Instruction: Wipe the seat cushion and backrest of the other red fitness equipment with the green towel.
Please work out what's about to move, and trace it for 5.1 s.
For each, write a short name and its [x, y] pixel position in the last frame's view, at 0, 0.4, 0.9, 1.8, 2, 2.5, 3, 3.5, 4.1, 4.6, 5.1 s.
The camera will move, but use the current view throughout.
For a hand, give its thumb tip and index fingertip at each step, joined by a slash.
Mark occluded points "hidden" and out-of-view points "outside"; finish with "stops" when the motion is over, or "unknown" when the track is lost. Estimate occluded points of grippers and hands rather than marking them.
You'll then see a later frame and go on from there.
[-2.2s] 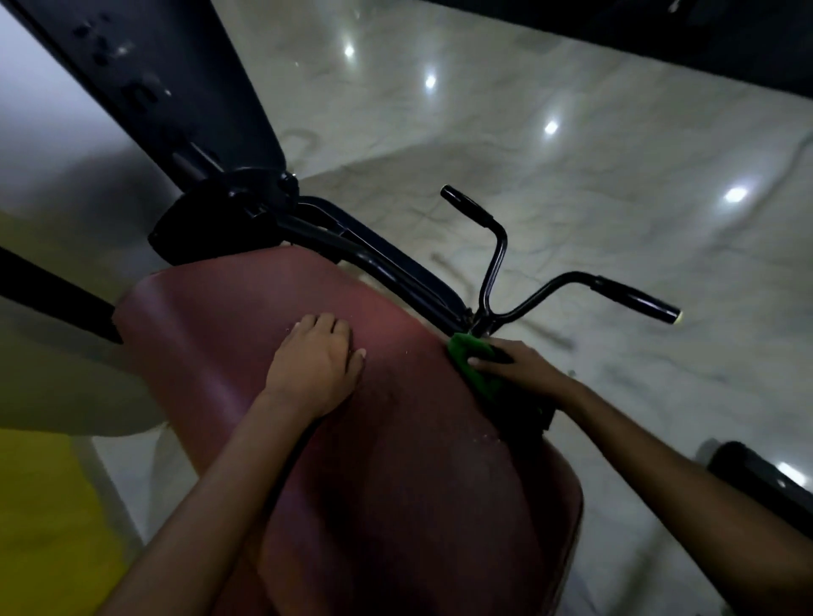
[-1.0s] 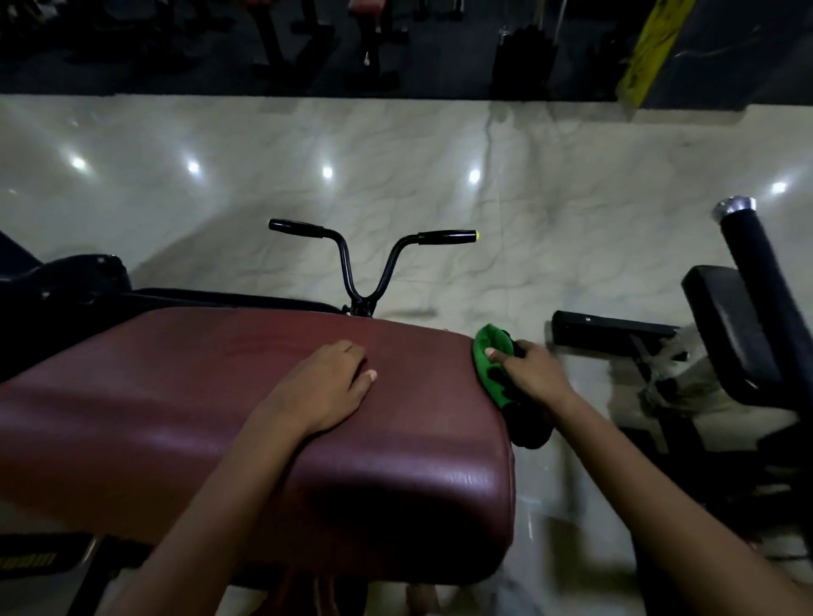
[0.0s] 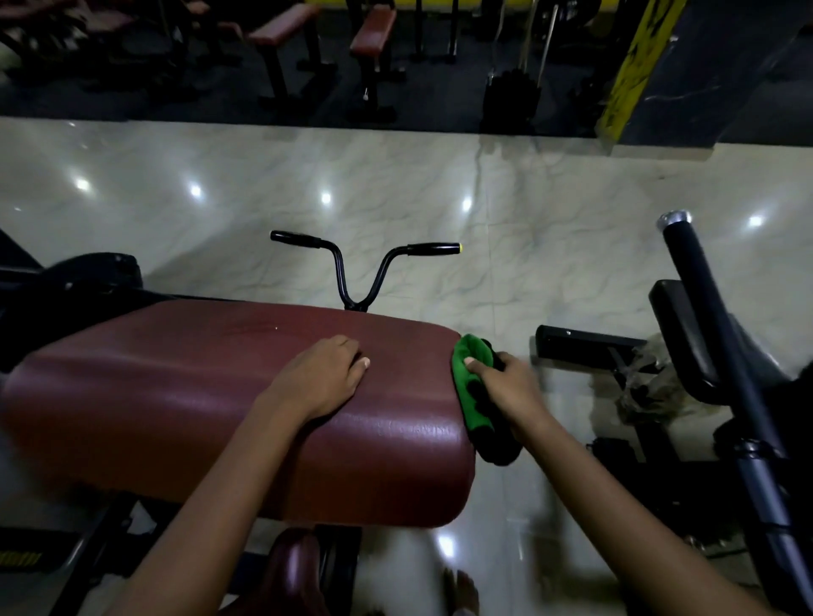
green and black towel: [480, 396] [469, 427] [420, 350] [402, 328] [356, 358] [344, 354] [336, 305] [310, 319] [310, 313] [275, 342] [265, 339]
left hand: [366, 357]/[358, 355] [365, 360]/[357, 360] [350, 351]/[330, 351] [314, 342]/[283, 325] [279, 351]/[239, 352] [273, 363]/[239, 367] [273, 361]/[237, 364] [257, 369]/[215, 372] [257, 374]/[216, 376] [254, 376]/[208, 380] [256, 382]/[203, 393]
right hand: [460, 358]/[468, 366] [452, 380]/[472, 353] [398, 336]/[389, 310] [385, 310]/[377, 291] [379, 379]/[337, 350] [378, 379]/[325, 351] [327, 302]/[316, 289] [307, 321]/[287, 312] [306, 307]/[288, 294] [291, 350]/[245, 334] [282, 342]/[232, 338]

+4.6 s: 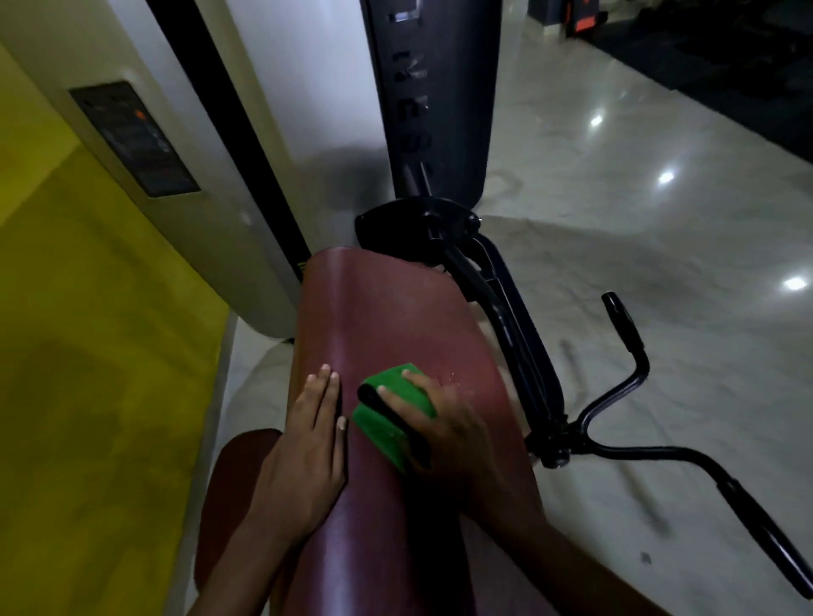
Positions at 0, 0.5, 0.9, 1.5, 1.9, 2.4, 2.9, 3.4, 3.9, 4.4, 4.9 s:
green and black towel: [395, 411] [397, 399] [455, 346] [472, 326] [381, 349] [371, 349] [415, 356] [430, 339] [431, 306] [355, 256] [385, 255]
left hand: [341, 418]/[334, 378] [347, 418]/[330, 378] [348, 416]/[327, 384] [355, 420]/[329, 385] [353, 417]/[317, 397] [355, 421]/[317, 394] [357, 416]/[319, 395] [367, 391]/[330, 374] [365, 360]/[330, 343] [364, 347]/[329, 330] [365, 347]/[330, 330]
right hand: [398, 431]/[385, 381] [405, 415]/[380, 371] [453, 351]/[454, 324] [469, 327]/[462, 301] [386, 356]/[355, 329] [382, 369]/[350, 347] [420, 369]/[393, 351] [437, 359]/[410, 330] [435, 323]/[409, 291] [359, 264]/[342, 233] [393, 268]/[379, 236]

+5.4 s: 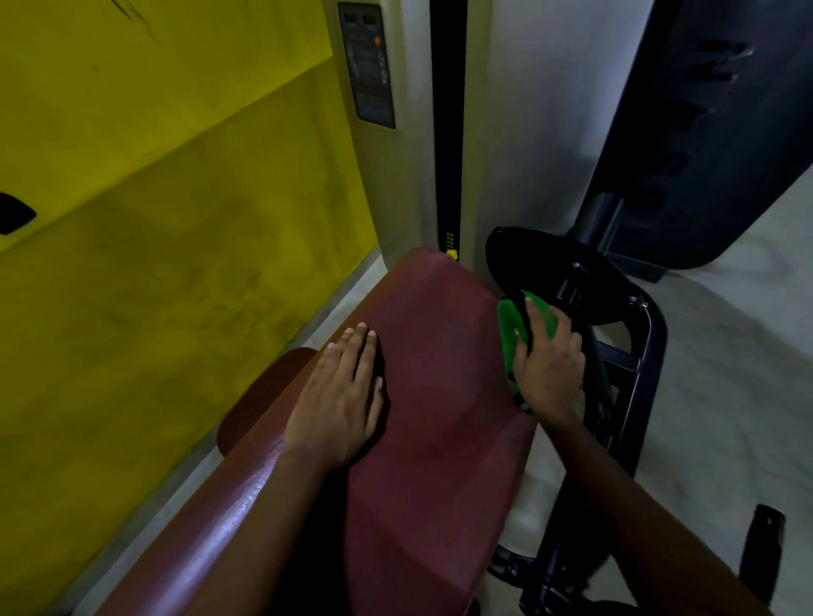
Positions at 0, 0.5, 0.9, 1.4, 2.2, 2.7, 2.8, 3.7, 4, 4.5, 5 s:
green and black towel: [522, 335] [449, 349] [351, 366] [381, 295] [367, 284] [385, 262] [381, 263] [365, 313] [298, 373] [242, 447] [185, 524]
left hand: [377, 377]/[364, 338] [360, 383]/[347, 325] [306, 429]/[303, 351] [293, 431]/[329, 362] [262, 398]/[318, 359] [286, 357]/[332, 351] [290, 354]/[332, 347] [373, 265]/[420, 268] [378, 275]/[420, 285] [355, 287]/[406, 304] [324, 332]/[379, 351]
right hand: [520, 339]/[530, 302] [446, 352]/[441, 302] [345, 403]/[328, 351] [362, 300]/[358, 275] [349, 291]/[355, 262] [370, 272]/[375, 244] [371, 270]/[377, 243] [340, 288]/[375, 287] [302, 346]/[336, 363] [264, 413]/[275, 433] [210, 488]/[211, 513]

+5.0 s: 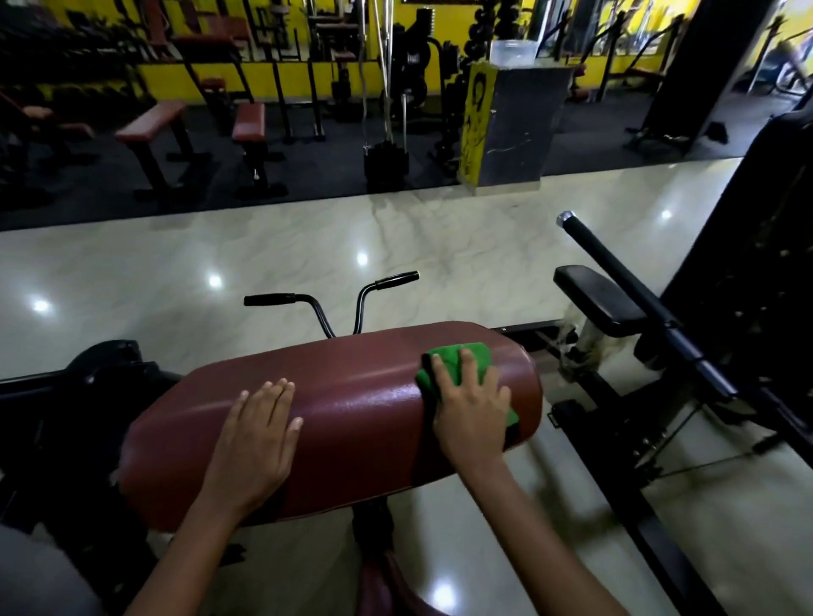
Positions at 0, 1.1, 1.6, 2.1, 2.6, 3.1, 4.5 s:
green and black towel: [461, 378] [453, 431] [418, 433] [326, 469] [219, 500] [222, 516] [537, 431]
left hand: [297, 411]/[282, 394] [288, 428]/[298, 389] [236, 441]/[256, 398] [186, 447]/[218, 399] [179, 441]/[214, 400] [172, 437]/[211, 401] [423, 408]/[439, 367]
right hand: [448, 409]/[442, 364] [445, 440]/[475, 401] [399, 448]/[437, 412] [299, 498]/[320, 440] [211, 527]/[182, 494] [183, 547]/[170, 532] [547, 399]/[554, 375]

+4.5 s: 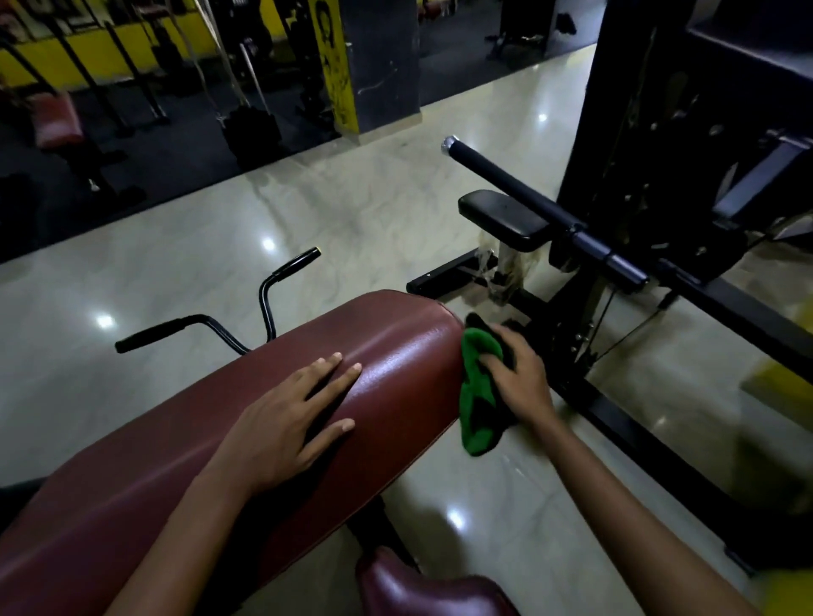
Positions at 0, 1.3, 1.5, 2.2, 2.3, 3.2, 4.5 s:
green and black towel: [481, 385] [393, 494] [341, 533] [256, 596] outside [272, 452] [189, 476]
left hand: [349, 420]/[355, 363] [307, 453]/[339, 389] [271, 476]/[308, 413] [114, 583]/[187, 503] [99, 592]/[174, 510] [86, 577]/[122, 516] [109, 596]/[63, 555]
right hand: [482, 349]/[481, 321] [411, 465]/[421, 456] [365, 509]/[382, 494] [271, 585]/[287, 574] outside/[243, 603] [280, 482]/[266, 413] [198, 495]/[166, 452]

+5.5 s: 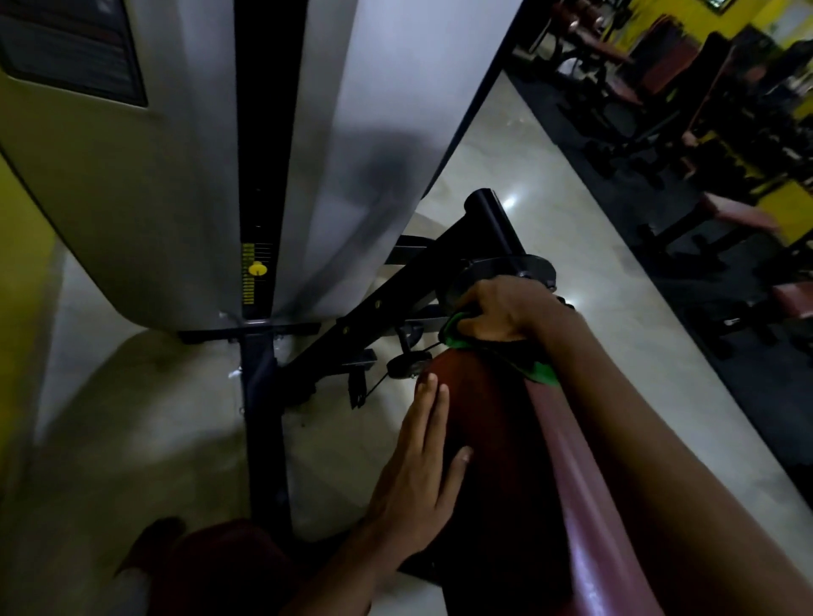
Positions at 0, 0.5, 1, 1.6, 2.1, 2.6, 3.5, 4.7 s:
green and black towel: [498, 345] [502, 314] [516, 346] [476, 488] [452, 464] [413, 566] outside outside
left hand: [470, 446]/[443, 383] [429, 477]/[436, 417] [385, 463]/[409, 440] [457, 377]/[512, 355] [467, 391]/[520, 372] [412, 478]/[447, 486] outside outside
right hand: [453, 320]/[442, 304] [421, 333]/[429, 321] [408, 338]/[417, 319] [415, 486]/[420, 458] [396, 457]/[411, 434] [369, 538]/[377, 509] outside outside

